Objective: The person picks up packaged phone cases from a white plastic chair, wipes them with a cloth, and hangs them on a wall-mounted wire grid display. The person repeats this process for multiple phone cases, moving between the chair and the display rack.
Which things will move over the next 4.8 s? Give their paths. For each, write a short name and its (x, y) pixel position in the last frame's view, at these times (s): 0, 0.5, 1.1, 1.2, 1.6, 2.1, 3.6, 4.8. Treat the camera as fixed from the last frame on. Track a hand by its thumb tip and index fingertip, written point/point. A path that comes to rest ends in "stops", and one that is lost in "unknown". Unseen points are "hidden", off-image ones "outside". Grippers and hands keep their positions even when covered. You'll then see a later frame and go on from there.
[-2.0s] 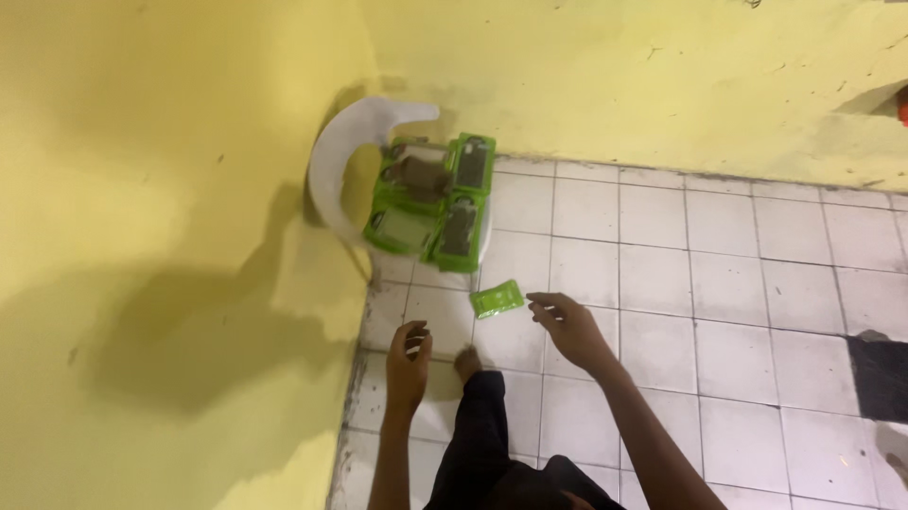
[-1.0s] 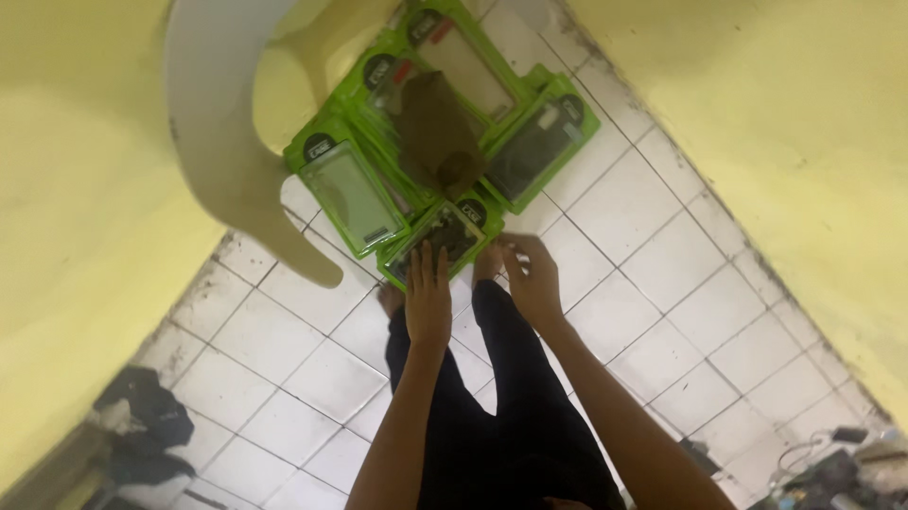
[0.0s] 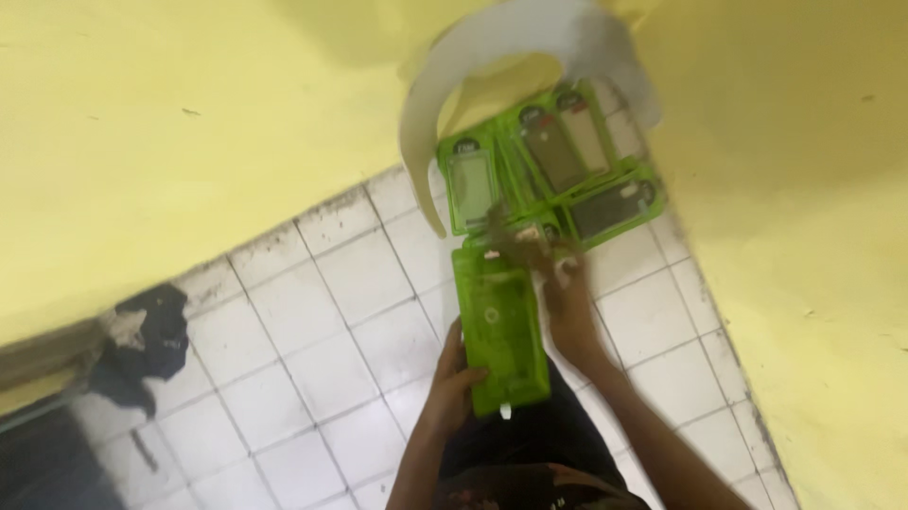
brown-grey wiping cloth: (518, 244) (426, 333) (410, 322) (201, 346) (356, 391) (528, 219) hidden hidden
camouflage phone case in green package: (501, 329) (396, 323) (283, 371) (342, 404) (293, 323) (454, 326) outside hidden
left hand: (483, 372)/(477, 310) (411, 360)/(387, 315) (232, 411)/(264, 358) (243, 390)/(293, 339) (237, 359)/(284, 319) (421, 327)/(443, 312) outside unknown
right hand: (545, 290)/(549, 252) (412, 408)/(413, 352) (346, 429)/(318, 358) (246, 457)/(143, 415) (382, 459)/(359, 414) (555, 219)/(557, 200) outside unknown

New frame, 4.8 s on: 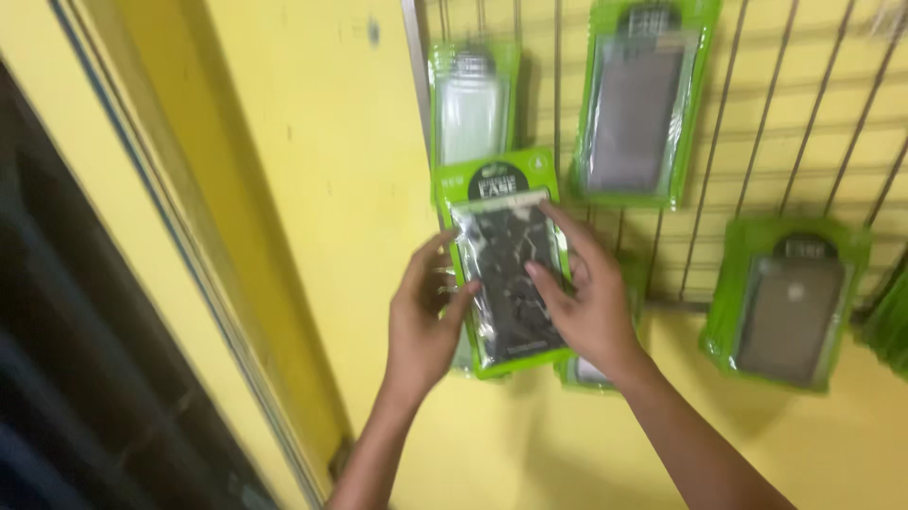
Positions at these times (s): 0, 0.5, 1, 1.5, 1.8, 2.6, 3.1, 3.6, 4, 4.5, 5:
camouflage phone case in green package: (506, 265) (516, 136) (543, 127) hidden hidden hidden hidden hidden hidden hidden hidden
left hand: (477, 286)/(449, 228) (473, 127)/(472, 91) (526, 322)/(532, 289) outside outside outside outside outside outside outside outside
right hand: (529, 265)/(548, 199) (521, 120)/(538, 67) (614, 364)/(633, 318) outside outside outside outside outside outside outside outside

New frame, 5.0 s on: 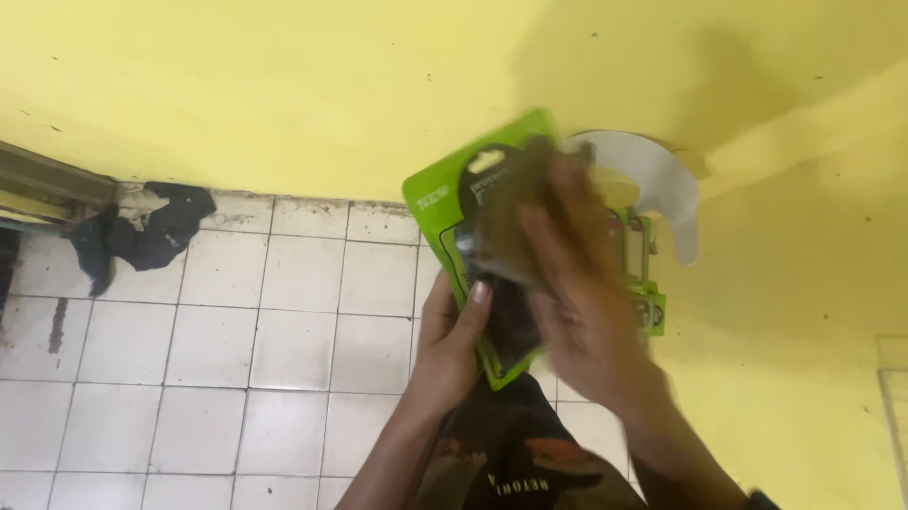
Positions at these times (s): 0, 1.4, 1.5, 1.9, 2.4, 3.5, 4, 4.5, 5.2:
brown-grey wiping cloth: (518, 215) (587, 288) (592, 284) (592, 291) (602, 304) (422, 341) (539, 297) (480, 360) (567, 275)
black phone case in green package with blue label: (490, 255) (475, 289) (471, 283) (463, 280) (461, 289) (382, 230) (491, 316) (495, 250) (542, 297)
left hand: (474, 283)/(483, 244) (432, 285)/(461, 254) (438, 296)/(458, 259) (479, 332)/(450, 265) (485, 349)/(465, 283) (313, 257)/(388, 226) (418, 301)/(453, 234) (442, 271)/(515, 245) (526, 310)/(460, 257)
right hand: (536, 273)/(539, 205) (542, 331)/(552, 297) (546, 331)/(558, 299) (545, 334)/(562, 316) (544, 343)/(567, 302) (447, 379)/(407, 332) (535, 337)/(547, 266) (451, 435)/(483, 328) (580, 267)/(580, 262)

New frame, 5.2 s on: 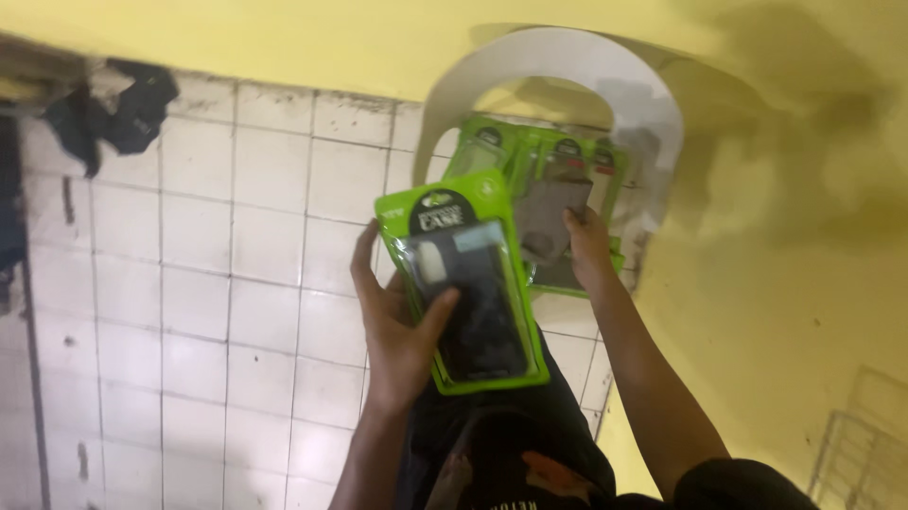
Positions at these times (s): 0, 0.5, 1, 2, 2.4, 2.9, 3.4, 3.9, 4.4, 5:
brown-grey wiping cloth: (549, 220) (548, 199) (526, 222) stops
black phone case in green package with blue label: (463, 283) (437, 312) (306, 461) outside outside outside hidden hidden hidden hidden
left hand: (450, 291)/(371, 221) (431, 328)/(339, 257) (285, 486)/(149, 438) outside outside unknown
right hand: (566, 210)/(568, 202) (549, 208)/(563, 197) (379, 392)/(360, 370) outside outside outside unknown

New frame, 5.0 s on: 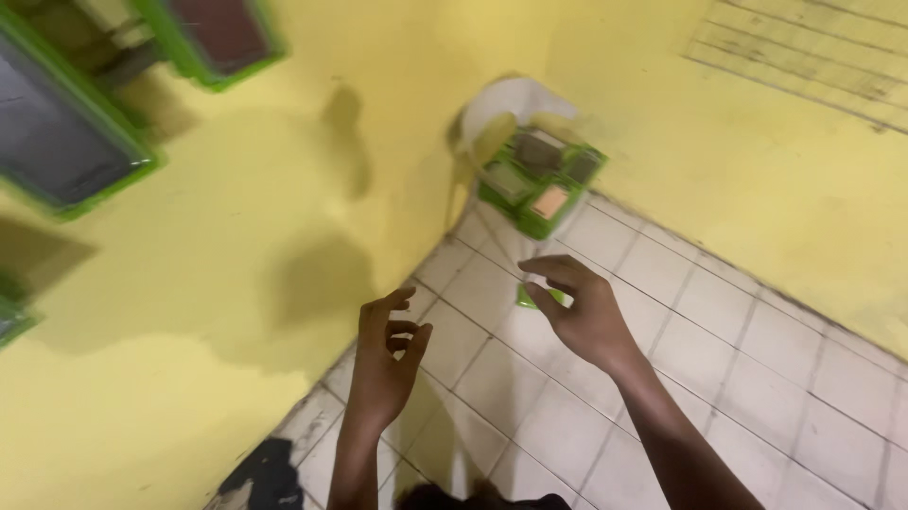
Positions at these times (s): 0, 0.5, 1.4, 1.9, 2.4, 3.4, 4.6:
brown-grey wiping cloth: (538, 152) (538, 152) (538, 152) (538, 152) (538, 152) (598, 148) (616, 96)
dark phone case in green package: (582, 166) (582, 166) (613, 178) (609, 169) (622, 155) (650, 151) (616, 187)
left hand: (425, 329)/(409, 292) (522, 252)/(520, 234) (609, 173)/(602, 170) (610, 170)/(602, 166) (619, 169)/(598, 178) (625, 156)/(605, 152) (621, 187)/(606, 172)
right hand: (528, 288)/(522, 267) (654, 233)/(649, 223) (616, 188)/(628, 196) (616, 178)/(626, 180) (624, 155)/(615, 163) (630, 137)/(604, 118) (643, 91)/(616, 88)

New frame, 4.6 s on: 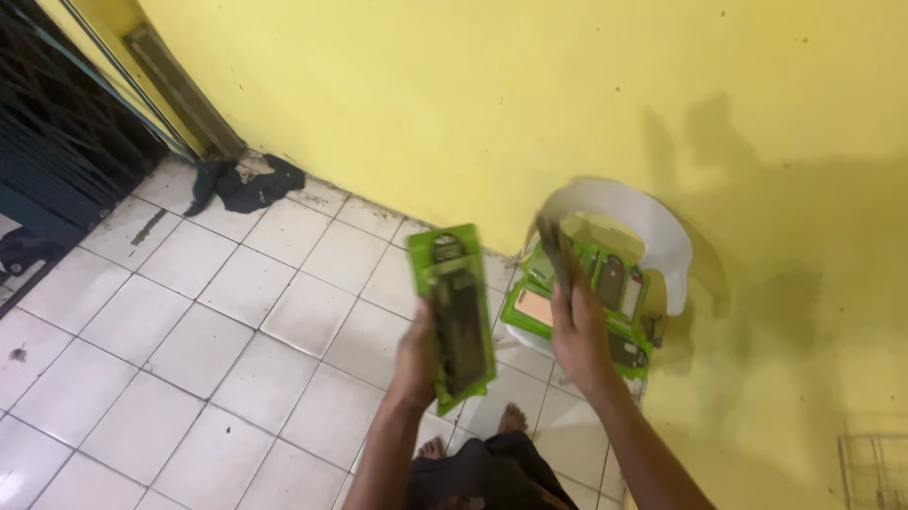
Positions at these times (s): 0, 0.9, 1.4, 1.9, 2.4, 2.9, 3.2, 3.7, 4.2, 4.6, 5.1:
brown-grey wiping cloth: (558, 269) (550, 348) (457, 261) (483, 379) (485, 252) (462, 323) (518, 366) (560, 310) (569, 301) (628, 278) hidden
dark phone case in green package: (454, 317) (421, 302) (465, 336) (425, 291) (482, 354) (452, 293) (444, 290) (509, 364) (518, 355) (505, 308) (332, 320)
left hand: (417, 299)/(460, 292) (425, 301)/(423, 276) (420, 288)/(460, 266) (381, 271)/(423, 250) (446, 295)/(488, 274) (415, 282)/(449, 267) (403, 275)/(435, 257) (477, 332)/(505, 331) (489, 330)/(519, 327) (546, 329)/(524, 284) (309, 343)/(252, 313)
right hand: (548, 287)/(550, 251) (568, 321)/(556, 308) (435, 296)/(425, 258) (490, 415)/(475, 379) (468, 293)/(469, 248) (433, 387)/(436, 332) (528, 401)/(506, 378) (568, 309)/(571, 309) (572, 321)/(584, 310) (544, 311)/(514, 309) (351, 275)/(338, 290)

